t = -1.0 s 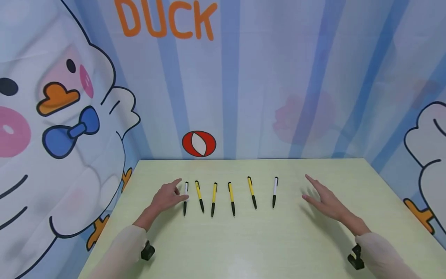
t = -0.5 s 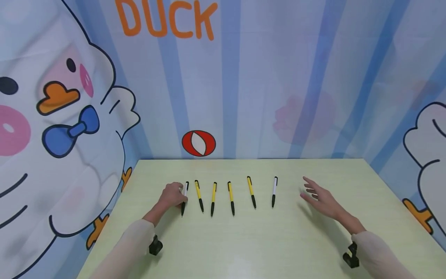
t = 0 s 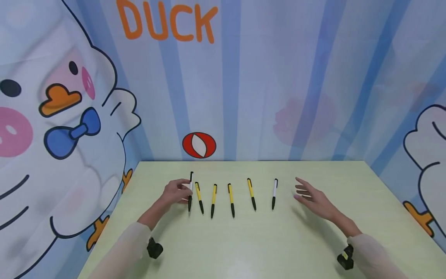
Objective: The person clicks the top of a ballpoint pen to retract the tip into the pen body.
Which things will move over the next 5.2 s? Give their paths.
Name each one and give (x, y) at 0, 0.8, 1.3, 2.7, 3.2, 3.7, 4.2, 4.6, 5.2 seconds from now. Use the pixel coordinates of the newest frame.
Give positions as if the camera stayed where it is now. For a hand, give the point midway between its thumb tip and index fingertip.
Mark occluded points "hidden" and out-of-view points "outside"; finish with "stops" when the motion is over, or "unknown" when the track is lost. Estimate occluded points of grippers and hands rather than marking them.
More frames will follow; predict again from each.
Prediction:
white and black ballpoint pen: (190, 192) (229, 187) (240, 190) (225, 192) (198, 191) (187, 192) (175, 196) (174, 199) (175, 201)
left hand: (194, 184) (229, 179) (238, 181) (226, 184) (201, 182) (190, 184) (180, 188) stops
right hand: (289, 183) (249, 178) (239, 180) (265, 176) (288, 177) (296, 180) (298, 183) (297, 187) (300, 188)

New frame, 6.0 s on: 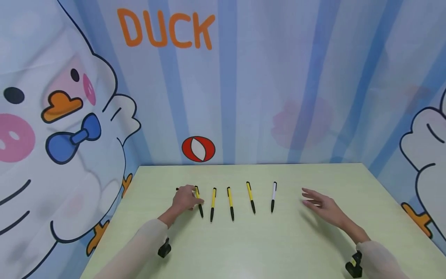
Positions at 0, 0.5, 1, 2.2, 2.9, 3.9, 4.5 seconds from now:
yellow and black ballpoint pen: (199, 201) (199, 202) (197, 198) (231, 193) (246, 197) (248, 200) (238, 199)
left hand: (201, 192) (202, 192) (200, 190) (231, 185) (245, 187) (246, 189) (238, 189)
right hand: (297, 191) (295, 192) (295, 193) (269, 182) (250, 184) (246, 189) (251, 185)

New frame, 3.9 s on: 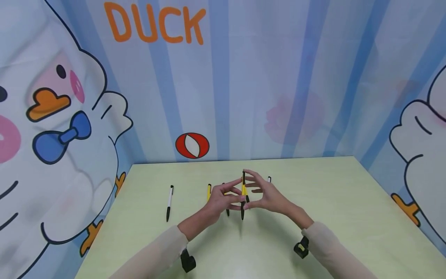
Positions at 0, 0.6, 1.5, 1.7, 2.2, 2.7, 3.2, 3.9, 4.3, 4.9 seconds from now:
yellow and black ballpoint pen: (243, 195) (233, 194) (203, 192) (198, 194) (191, 199) (191, 201) stops
yellow and black ballpoint pen: (208, 196) (208, 196) (208, 196) (208, 196) (208, 196) (208, 196) (208, 196) (210, 199) (213, 198) (225, 195)
left hand: (241, 184) (233, 184) (205, 183) (201, 185) (194, 191) (194, 194) (203, 187) (211, 191) (215, 189) (225, 184)
right hand: (241, 183) (245, 180) (269, 179) (273, 181) (276, 185) (278, 187) (280, 188) (280, 189) (279, 188) (267, 182)

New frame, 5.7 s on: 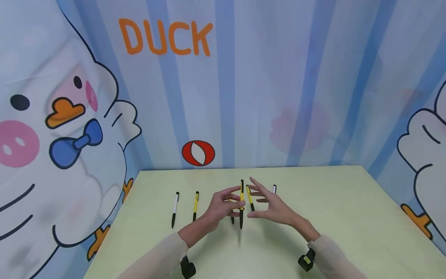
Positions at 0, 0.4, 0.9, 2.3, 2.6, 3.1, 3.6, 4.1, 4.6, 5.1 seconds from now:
yellow and black ballpoint pen: (242, 204) (244, 204) (246, 206) (219, 202) (214, 204) (214, 207) stops
left hand: (241, 190) (243, 190) (244, 193) (220, 190) (216, 193) (217, 199) (220, 193) (234, 196) stops
right hand: (246, 191) (243, 193) (243, 195) (276, 193) (278, 195) (283, 195) (288, 197) (290, 199) (289, 200) (285, 199)

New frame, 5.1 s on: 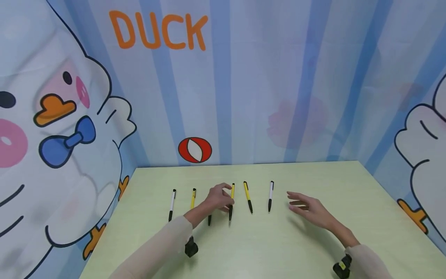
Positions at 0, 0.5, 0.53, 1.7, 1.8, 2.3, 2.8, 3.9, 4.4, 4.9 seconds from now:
yellow and black ballpoint pen: (231, 201) (235, 202) (235, 202) (246, 207) (245, 205) (245, 201) (239, 200) (229, 201) (229, 205) (229, 206)
left hand: (233, 191) (235, 190) (235, 189) (245, 193) (245, 192) (244, 188) (237, 187) (228, 192) (228, 195) (232, 188)
right hand: (282, 195) (272, 192) (271, 191) (245, 193) (245, 193) (244, 188) (256, 186) (283, 192) stops

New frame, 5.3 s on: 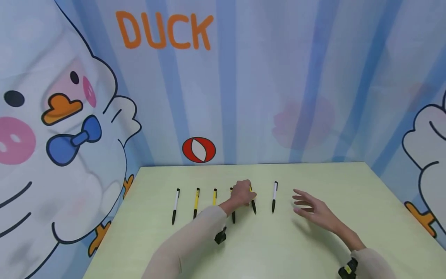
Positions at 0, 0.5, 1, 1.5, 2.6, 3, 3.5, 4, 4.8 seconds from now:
yellow and black ballpoint pen: (252, 198) (253, 198) (250, 199) (245, 203) (251, 207) (254, 208) (251, 204) stops
right hand: (288, 195) (287, 196) (283, 194) (272, 192) (249, 193) (251, 193) (255, 189) (270, 190) (291, 194)

